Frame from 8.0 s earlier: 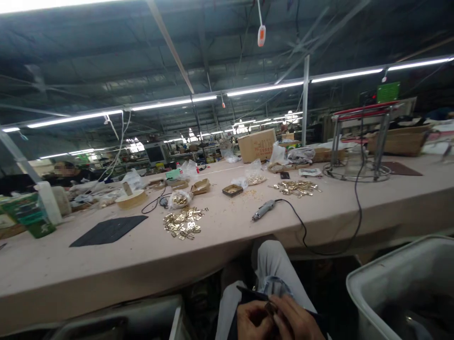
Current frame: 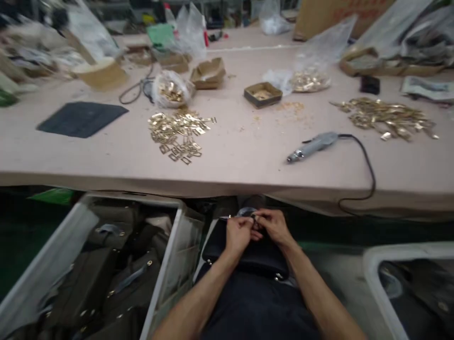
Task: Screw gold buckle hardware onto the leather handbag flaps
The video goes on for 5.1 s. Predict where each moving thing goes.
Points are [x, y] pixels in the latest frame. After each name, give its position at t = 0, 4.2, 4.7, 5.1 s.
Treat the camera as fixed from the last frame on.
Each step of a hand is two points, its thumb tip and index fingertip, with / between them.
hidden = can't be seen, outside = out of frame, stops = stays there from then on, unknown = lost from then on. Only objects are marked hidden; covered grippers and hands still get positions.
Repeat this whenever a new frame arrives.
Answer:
black leather handbag: [246, 251] hidden hidden [209, 259]

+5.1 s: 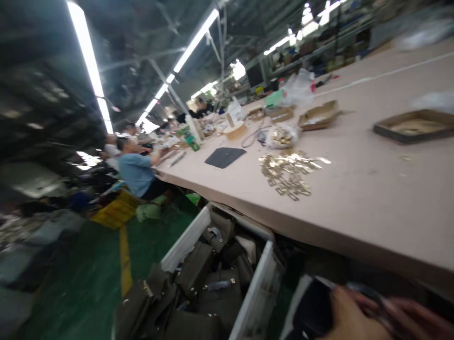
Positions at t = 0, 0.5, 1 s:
black leather handbag: [316, 312] outside outside
left hand: [318, 253]/[310, 250] [390, 315]/[388, 307] [389, 317]/[380, 306]

